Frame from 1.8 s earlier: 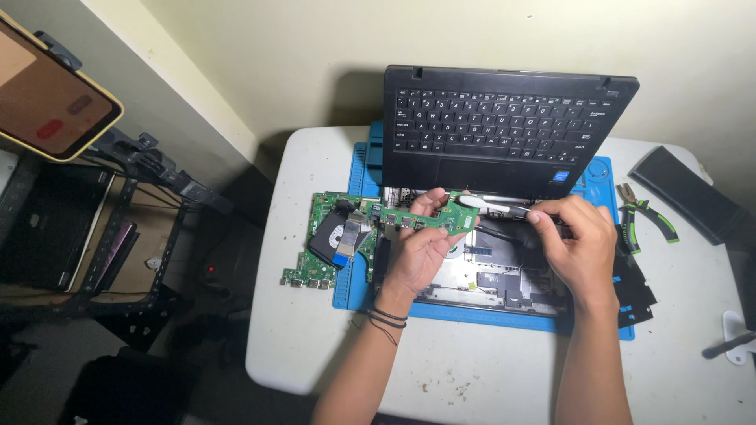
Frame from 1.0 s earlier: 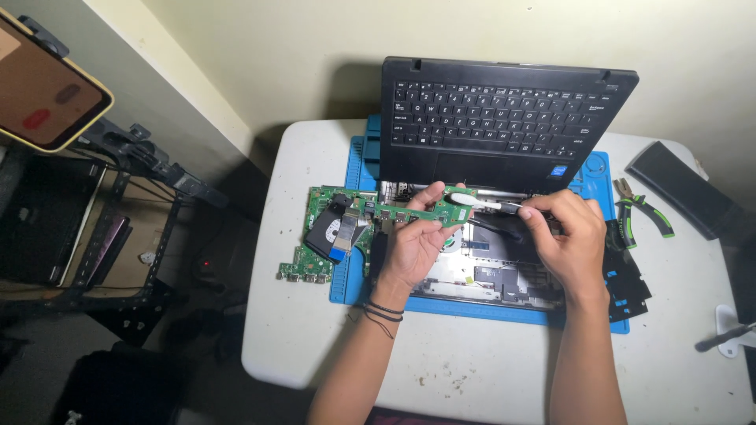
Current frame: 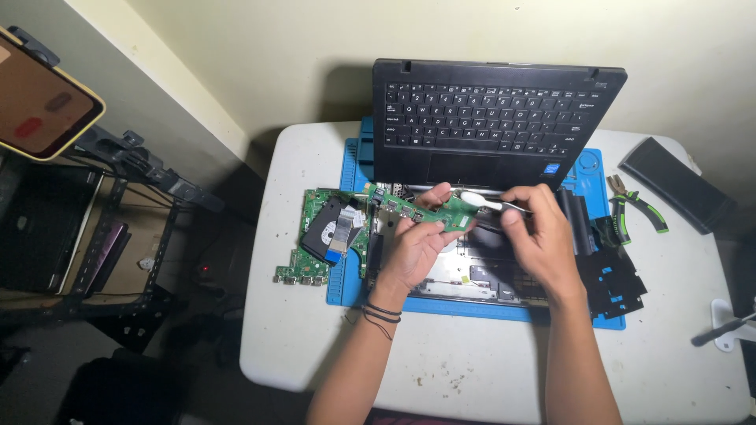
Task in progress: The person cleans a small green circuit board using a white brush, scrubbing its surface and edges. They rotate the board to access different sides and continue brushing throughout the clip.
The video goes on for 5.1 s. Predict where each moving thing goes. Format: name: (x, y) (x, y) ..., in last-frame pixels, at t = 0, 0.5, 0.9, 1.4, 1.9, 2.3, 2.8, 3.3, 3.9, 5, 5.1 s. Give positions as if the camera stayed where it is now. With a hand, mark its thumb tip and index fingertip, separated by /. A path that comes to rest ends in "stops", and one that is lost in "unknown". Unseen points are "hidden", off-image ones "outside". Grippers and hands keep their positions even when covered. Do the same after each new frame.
small green circuit board: (425, 214) (418, 212) (430, 216) (426, 216) (425, 215) (427, 211) (430, 218) (434, 225) (446, 233) stops
white toothbrush: (499, 205) (500, 193) (484, 210) (491, 212) (481, 221) (469, 225) (476, 211) (474, 211) (479, 210) stops
left hand: (443, 224)/(443, 190) (436, 221)/(436, 185) (453, 234)/(451, 204) (448, 233)/(451, 199) (446, 229)/(450, 195) (451, 232)/(452, 196) (421, 214)/(446, 187) (420, 211)/(460, 190) (451, 217)/(457, 227) stops
right hand: (506, 208)/(504, 198) (523, 198)/(525, 205) (480, 218)/(488, 213) (479, 219)/(484, 214) (475, 222)/(480, 210) (472, 219)/(477, 215) (501, 207)/(498, 215) (497, 209)/(502, 218) (502, 206)/(504, 215) stops

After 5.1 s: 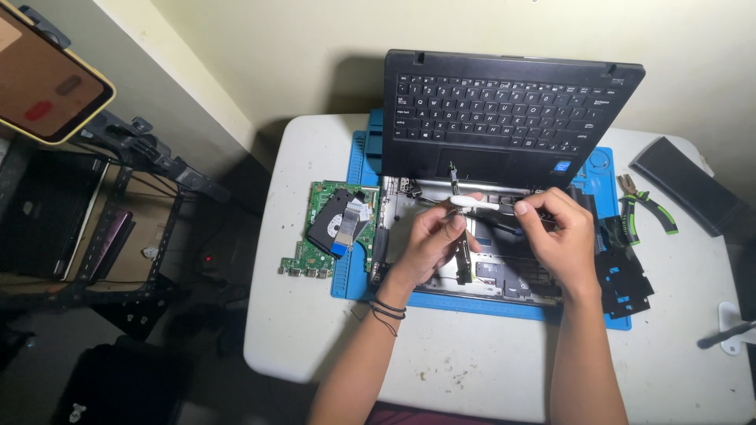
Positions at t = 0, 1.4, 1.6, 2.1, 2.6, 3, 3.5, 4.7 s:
small green circuit board: (459, 230) (457, 215) (457, 214) (453, 215) (465, 226) (468, 229) (458, 221) (455, 221)
white toothbrush: (494, 207) (502, 201) (500, 203) (501, 204) (512, 192) (512, 188) (485, 229) (481, 253)
left hand: (468, 213)/(470, 226) (458, 214)/(462, 197) (464, 217)/(467, 181) (424, 198)/(465, 182) (440, 209)/(486, 197) (444, 210)/(472, 188) (422, 204)/(461, 183) (444, 203)/(475, 187)
right hand: (518, 201)/(517, 212) (529, 199)/(532, 209) (525, 199)/(530, 211) (532, 200)/(539, 215) (545, 191)/(548, 208) (543, 190)/(547, 205) (508, 222)/(519, 227) (505, 245)/(522, 256)

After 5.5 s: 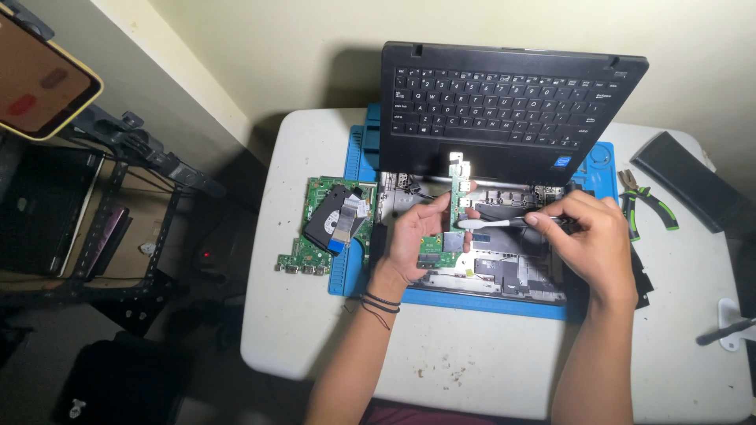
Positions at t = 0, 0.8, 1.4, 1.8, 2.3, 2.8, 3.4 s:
white toothbrush: (502, 223) (502, 203) (525, 192) (506, 196) (505, 198) (507, 198) (505, 189)
left hand: (438, 203)/(475, 187) (445, 201)/(478, 191) (447, 207)/(480, 194) (459, 213)/(483, 204) (464, 219)/(482, 210) (455, 224)/(470, 213) (444, 216)/(464, 219)
right hand: (529, 216)/(542, 228) (535, 198)/(543, 210) (561, 191)/(566, 208) (541, 193)/(546, 208) stops

